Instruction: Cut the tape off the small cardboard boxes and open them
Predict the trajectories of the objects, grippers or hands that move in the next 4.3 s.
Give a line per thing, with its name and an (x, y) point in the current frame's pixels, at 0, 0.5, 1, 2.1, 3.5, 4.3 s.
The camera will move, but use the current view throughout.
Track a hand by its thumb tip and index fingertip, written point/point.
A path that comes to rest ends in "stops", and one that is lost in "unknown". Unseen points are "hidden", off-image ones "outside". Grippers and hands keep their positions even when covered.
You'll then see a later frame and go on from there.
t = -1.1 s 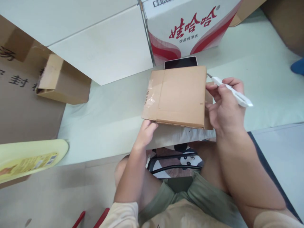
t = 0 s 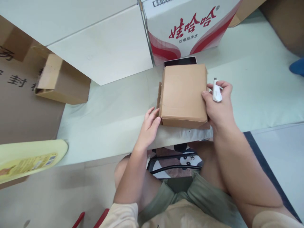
small brown cardboard box: (184, 95) (177, 93) (174, 89) stops
white utility knife: hidden (205, 94) (211, 96) (217, 97) (211, 97) (212, 98)
left hand: (159, 116)/(160, 110) (157, 114)/(160, 109) (153, 113)/(161, 115) (157, 114)/(156, 107) stops

